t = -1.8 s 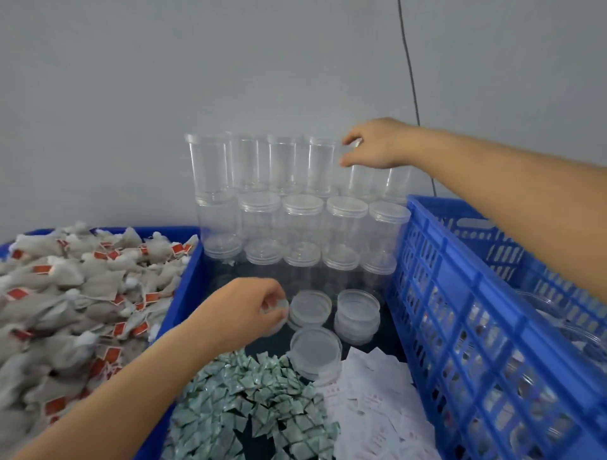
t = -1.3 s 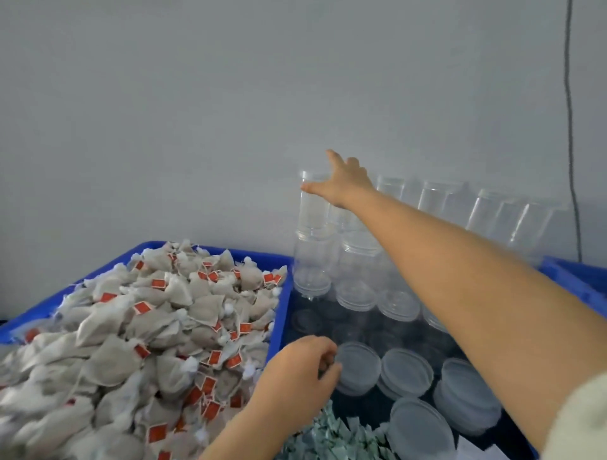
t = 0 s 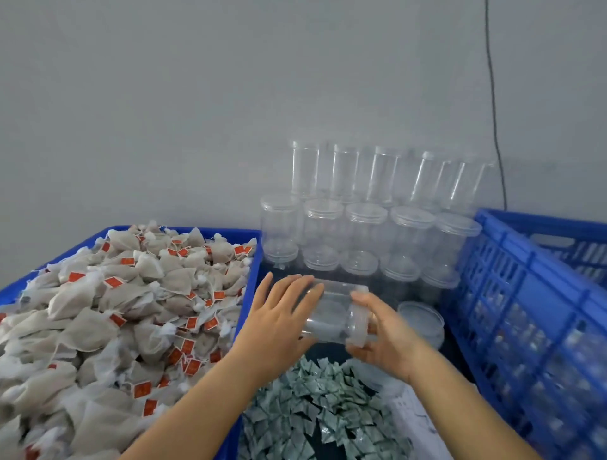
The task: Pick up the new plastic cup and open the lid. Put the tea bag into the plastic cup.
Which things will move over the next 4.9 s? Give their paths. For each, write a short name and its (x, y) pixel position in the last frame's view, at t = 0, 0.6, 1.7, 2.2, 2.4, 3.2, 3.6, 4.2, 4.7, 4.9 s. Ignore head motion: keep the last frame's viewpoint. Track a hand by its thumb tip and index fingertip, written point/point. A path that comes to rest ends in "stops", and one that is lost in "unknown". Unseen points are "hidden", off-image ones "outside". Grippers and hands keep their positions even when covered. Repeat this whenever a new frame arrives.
clear plastic cup: (327, 313) (343, 329) (339, 353) (357, 398) (341, 378) (279, 281) (286, 285) (331, 318) (298, 375) (294, 386)
clear plastic screw lid: (358, 316) (374, 350) (370, 355) (403, 353) (429, 335) (329, 304) (331, 303) (328, 310) (325, 318) (325, 318)
left hand: (309, 348)/(314, 293) (318, 348)/(349, 315) (337, 397)/(341, 320) (355, 369)/(372, 388) (331, 337)/(371, 384) (297, 288)/(258, 265) (305, 295)/(265, 265) (333, 363)/(307, 305) (175, 359)/(184, 323) (195, 358)/(196, 321)
right hand: (347, 296)/(336, 311) (373, 311)/(344, 351) (367, 395)/(353, 319) (408, 404)/(367, 314) (424, 372)/(396, 291) (307, 305)/(335, 285) (311, 313)/(345, 284) (310, 331)/(333, 286) (269, 420)/(304, 339) (266, 424)/(305, 350)

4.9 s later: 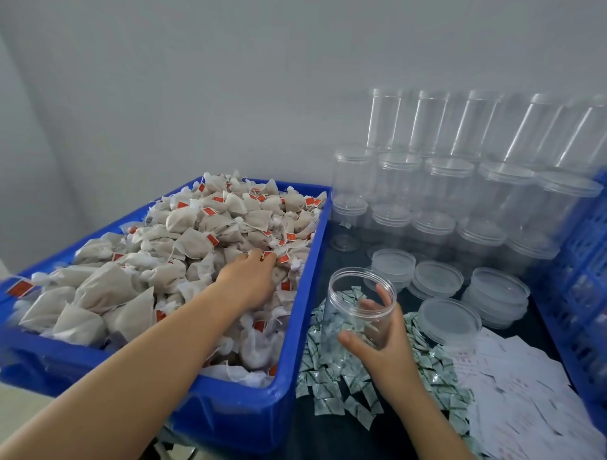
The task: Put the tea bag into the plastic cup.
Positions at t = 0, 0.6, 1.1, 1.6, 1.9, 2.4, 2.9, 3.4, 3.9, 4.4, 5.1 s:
clear plastic cup: (356, 318) (339, 334) (344, 338) (343, 337) (344, 339) (342, 341) (340, 339) stops
white tea bag: hidden hidden (258, 265) (314, 246) (342, 292) (337, 328) (339, 359) (341, 359) stops
white tea bag: hidden hidden hidden hidden hidden hidden hidden hidden hidden (278, 245) (306, 222)
left hand: (270, 281)/(272, 252) (245, 271)/(252, 266) (263, 254)/(258, 262) (315, 235)/(315, 230) (347, 287)/(349, 277) (345, 317)/(360, 315) (343, 324)/(336, 327) (282, 250)/(288, 238) (280, 269)/(281, 258) (281, 246)/(278, 240) (314, 216)/(315, 201)
right hand: (331, 335)/(371, 284) (317, 370)/(352, 296) stops

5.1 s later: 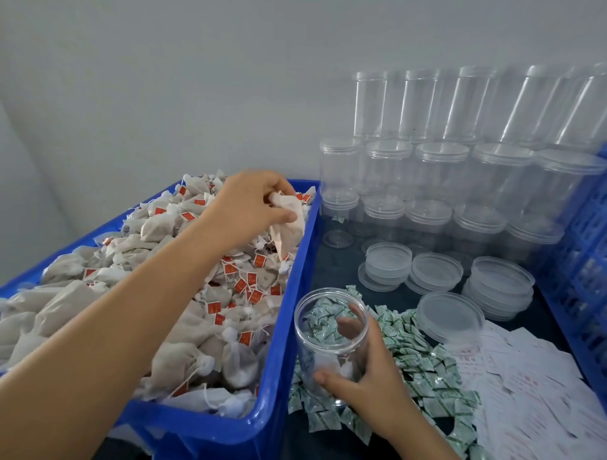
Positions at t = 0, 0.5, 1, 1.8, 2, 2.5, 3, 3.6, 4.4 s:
white tea bag: (287, 223) (326, 293) (335, 338) (332, 355) (326, 352) stops
white tea bag: hidden hidden hidden hidden hidden hidden hidden (242, 296) (288, 253)
left hand: (296, 215)/(296, 199) (335, 282)/(341, 277) (336, 321)/(347, 324) (350, 322)/(349, 340) (348, 293)/(354, 301) (269, 308)/(280, 285) (262, 310)/(261, 303) (252, 300)/(247, 296) (288, 227)/(287, 221)

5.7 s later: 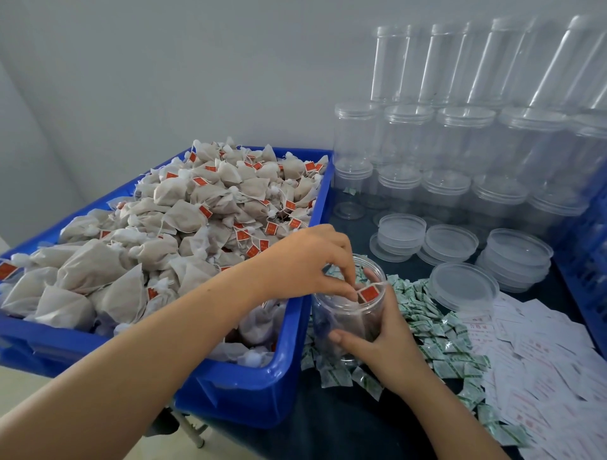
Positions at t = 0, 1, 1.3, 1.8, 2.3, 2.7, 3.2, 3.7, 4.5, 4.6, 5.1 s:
white tea bag: hidden hidden hidden (270, 288) (268, 279) (296, 243) (366, 271) (355, 300) (353, 319) stops
left hand: (359, 295)/(355, 286) (299, 243)/(295, 251) (293, 289)/(291, 273) (281, 290)/(283, 277) (278, 258)/(282, 251) (303, 218)/(307, 208) (373, 249)/(379, 239) (351, 279)/(357, 271) (374, 268)/(344, 301) (374, 258)/(350, 289) (286, 275)/(278, 270)

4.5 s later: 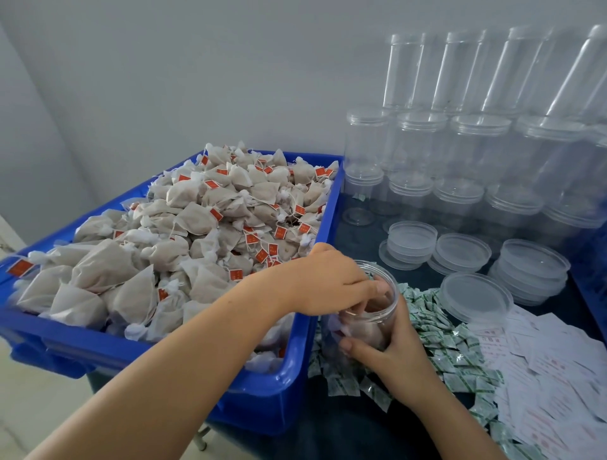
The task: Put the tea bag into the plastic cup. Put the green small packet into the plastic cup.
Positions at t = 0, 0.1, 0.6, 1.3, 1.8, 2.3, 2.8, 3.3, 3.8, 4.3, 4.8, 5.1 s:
clear plastic cup: (360, 318) (360, 318) (357, 315) (359, 315) (359, 315) (359, 315) (359, 319) (359, 318) (362, 317) (434, 308) (457, 325) (456, 326)
white tea bag: hidden hidden hidden hidden (283, 284) (300, 236) (362, 274) (362, 298) (362, 316) (431, 295) (450, 311) (450, 312)
left hand: (385, 276)/(354, 308) (386, 266)/(361, 296) (296, 281)/(287, 275) (296, 288)/(297, 289) (287, 275)/(294, 270) (295, 218)/(304, 213) (347, 263)/(359, 260) (359, 285)/(356, 280) (374, 296)/(341, 315) (357, 269)/(368, 251) (352, 301)/(357, 300) (357, 287)/(362, 291)
right hand: (335, 350)/(363, 277) (336, 349)/(363, 280) (336, 345)/(368, 278) (341, 350)/(369, 280) (341, 350)/(370, 281) (338, 347)/(371, 278) (339, 348)/(369, 275) (340, 345)/(375, 273) (334, 348)/(371, 273) (409, 339)/(453, 266) (423, 365)/(468, 282) (425, 365)/(465, 281)

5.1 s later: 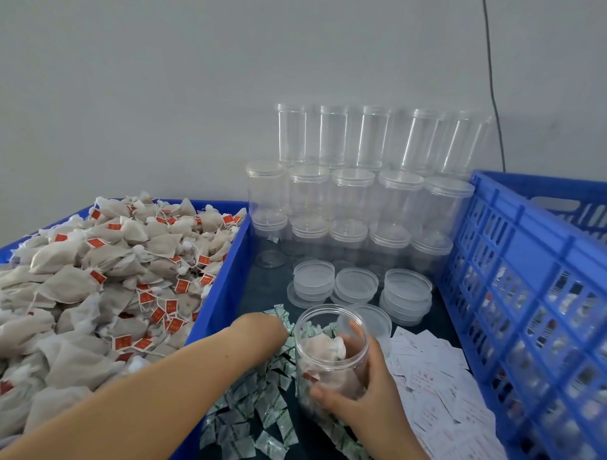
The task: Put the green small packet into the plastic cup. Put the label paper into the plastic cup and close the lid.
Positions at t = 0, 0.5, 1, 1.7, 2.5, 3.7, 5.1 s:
clear plastic cup: (331, 362) (338, 368) (339, 383) (407, 421) (470, 459) outside (480, 451)
white tea bag: (325, 350) (332, 355) (334, 373) (395, 403) (449, 438) outside hidden
small green packet: hidden (294, 294) (337, 350) (409, 413) (476, 453) outside hidden
white label paper with red print: hidden hidden hidden hidden hidden (456, 389) (480, 421)
left hand: (259, 334)/(267, 337) (287, 299)/(282, 304) (331, 354)/(341, 345) (382, 313)/(380, 313) (413, 395)/(411, 392) (440, 390)/(434, 384) (455, 393)/(459, 408)
right hand: (302, 409)/(340, 318) (309, 418)/(348, 326) (306, 427)/(345, 331) outside/(400, 377) outside/(460, 411) outside outside/(493, 398)

